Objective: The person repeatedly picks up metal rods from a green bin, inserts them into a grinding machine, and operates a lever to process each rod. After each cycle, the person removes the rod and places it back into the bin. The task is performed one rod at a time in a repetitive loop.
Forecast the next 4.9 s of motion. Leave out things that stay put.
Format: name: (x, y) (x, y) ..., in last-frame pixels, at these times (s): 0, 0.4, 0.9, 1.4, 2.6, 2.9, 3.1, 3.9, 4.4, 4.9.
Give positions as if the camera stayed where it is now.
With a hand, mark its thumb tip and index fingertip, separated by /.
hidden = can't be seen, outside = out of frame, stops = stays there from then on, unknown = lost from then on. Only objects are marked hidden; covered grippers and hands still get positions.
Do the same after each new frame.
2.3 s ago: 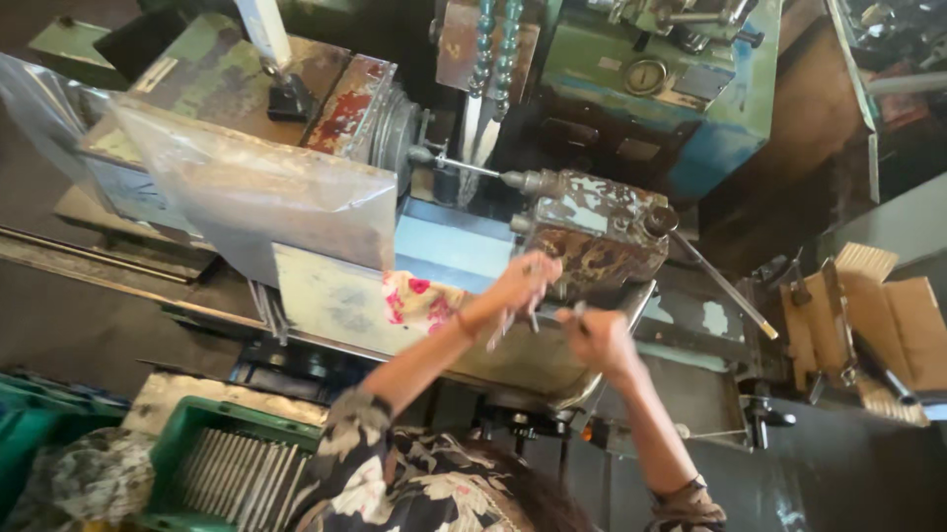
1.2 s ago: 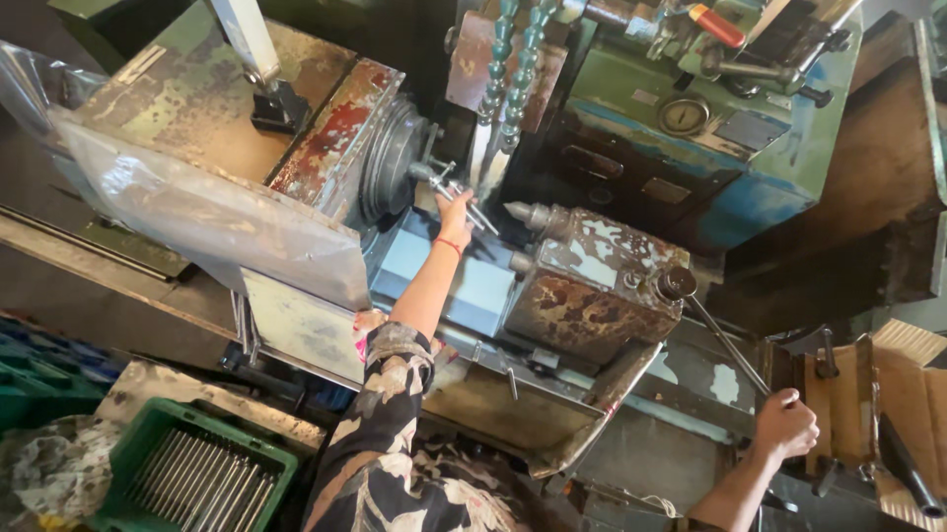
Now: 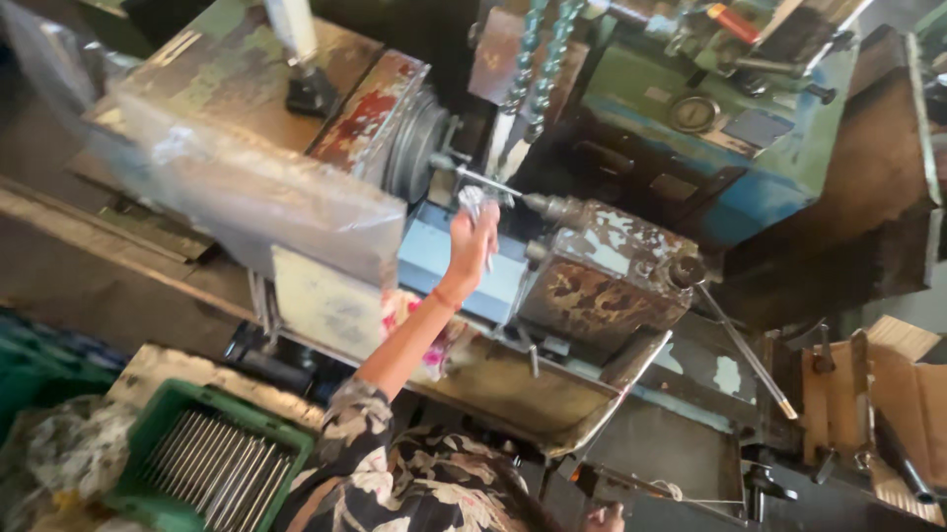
steel rod: (481, 233) (332, 332) (222, 427) (163, 518) (227, 465) hidden hidden hidden hidden hidden
small metal ring clamp: (471, 197) (333, 324) (224, 417) (172, 506) (267, 451) (372, 494) (367, 492) (382, 501) (367, 495) (360, 496)
small metal key wrench: hidden hidden (336, 400) (274, 431) (377, 415) (460, 477) (454, 476) (458, 488) (446, 482) (443, 483)
left hand: (492, 206)/(492, 216) (373, 309)/(379, 317) (279, 382)/(273, 406) (245, 435)/(227, 457) (251, 431)/(243, 422) (303, 427)/(292, 417) (327, 445)/(319, 429) (300, 460)/(252, 405) (269, 457)/(244, 417) (208, 442)/(207, 434)
right hand: (636, 479)/(622, 472) (638, 475)/(626, 486) (344, 393)/(338, 405) (279, 411)/(279, 429) (379, 420)/(381, 414) (459, 479)/(463, 471) (452, 480)/(456, 470) (458, 493)/(462, 482) (444, 487)/(449, 477) (439, 486)/(445, 476)

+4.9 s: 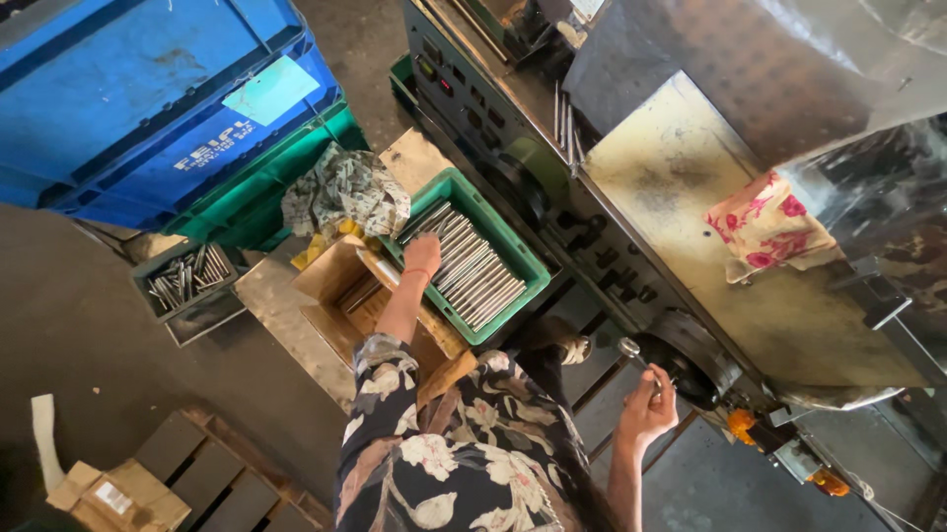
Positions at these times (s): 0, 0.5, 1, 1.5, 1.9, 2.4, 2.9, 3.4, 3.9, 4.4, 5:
steel rod: hidden hidden hidden hidden hidden (583, 305) (600, 352) (623, 317) (665, 324) (654, 353) (743, 288)
small metal ring clamp: (629, 347) (621, 365) (607, 346) (590, 356) (574, 332) (604, 297) (607, 342) (643, 302) (680, 315) (701, 323) (813, 265)
small metal key wrench: (650, 371) (640, 386) (629, 367) (613, 378) (596, 352) (628, 322) (620, 348) (660, 334) (697, 354) (718, 368) (842, 334)
left hand: (435, 239)/(434, 231) (479, 221)/(480, 221) (374, 268)/(374, 262) (403, 311)/(385, 306) (424, 325)/(413, 326) (593, 313)/(605, 288) (609, 367)/(625, 348) (666, 326)/(657, 314) (704, 341)/(696, 327) (725, 344)/(714, 336) (837, 266)/(814, 266)
right hand: (647, 372)/(651, 366) (636, 388)/(641, 383) (627, 371)/(631, 363) (611, 381)/(614, 373) (591, 357)/(594, 347) (629, 328)/(627, 317) (634, 338)/(616, 350) (666, 337)/(672, 330) (699, 368)/(692, 349) (712, 377)/(687, 380) (841, 347)/(848, 346)

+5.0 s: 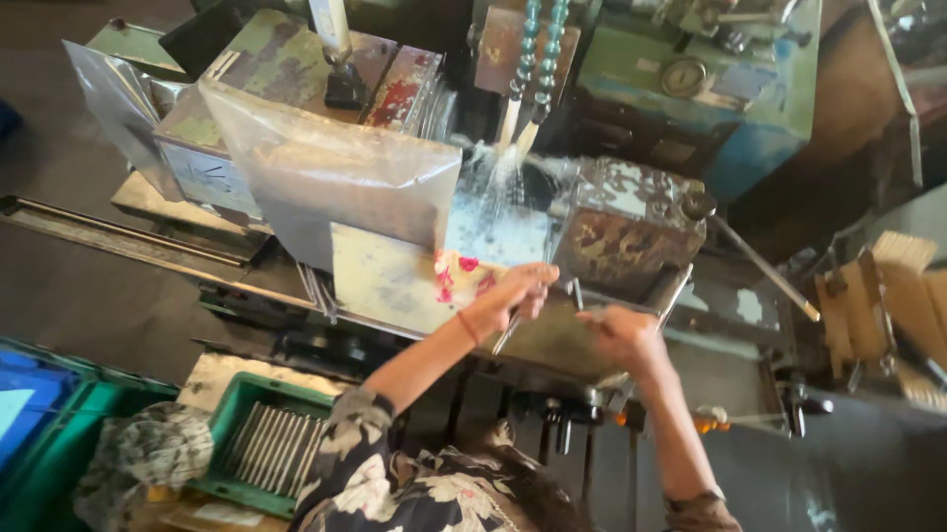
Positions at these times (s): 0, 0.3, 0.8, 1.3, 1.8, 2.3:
steel rod: hidden (504, 156) (504, 156) (516, 171) (494, 172) (496, 170)
steel rod: (511, 325) (523, 213) (509, 192) (521, 188) (499, 171) (503, 166)
long metal tailstock lever: (764, 266) (755, 260) (746, 272) (754, 273) (753, 277) (750, 281)
small metal ring clamp: (539, 281) (526, 248) (509, 201) (494, 161) (474, 161) (474, 159)
small metal ring clamp: hidden (477, 148) (477, 148) (496, 150) (470, 164) (471, 163)
left hand: (551, 273)/(540, 281) (527, 166)/(519, 173) (508, 150)/(498, 147) (524, 147)/(515, 150) (497, 153)/(474, 149) (497, 152)/(475, 152)
right hand: (594, 326)/(598, 322) (793, 264)/(808, 279) (800, 290)/(791, 318) (816, 291)/(806, 305) (821, 292)/(802, 311) (803, 306)/(796, 329)

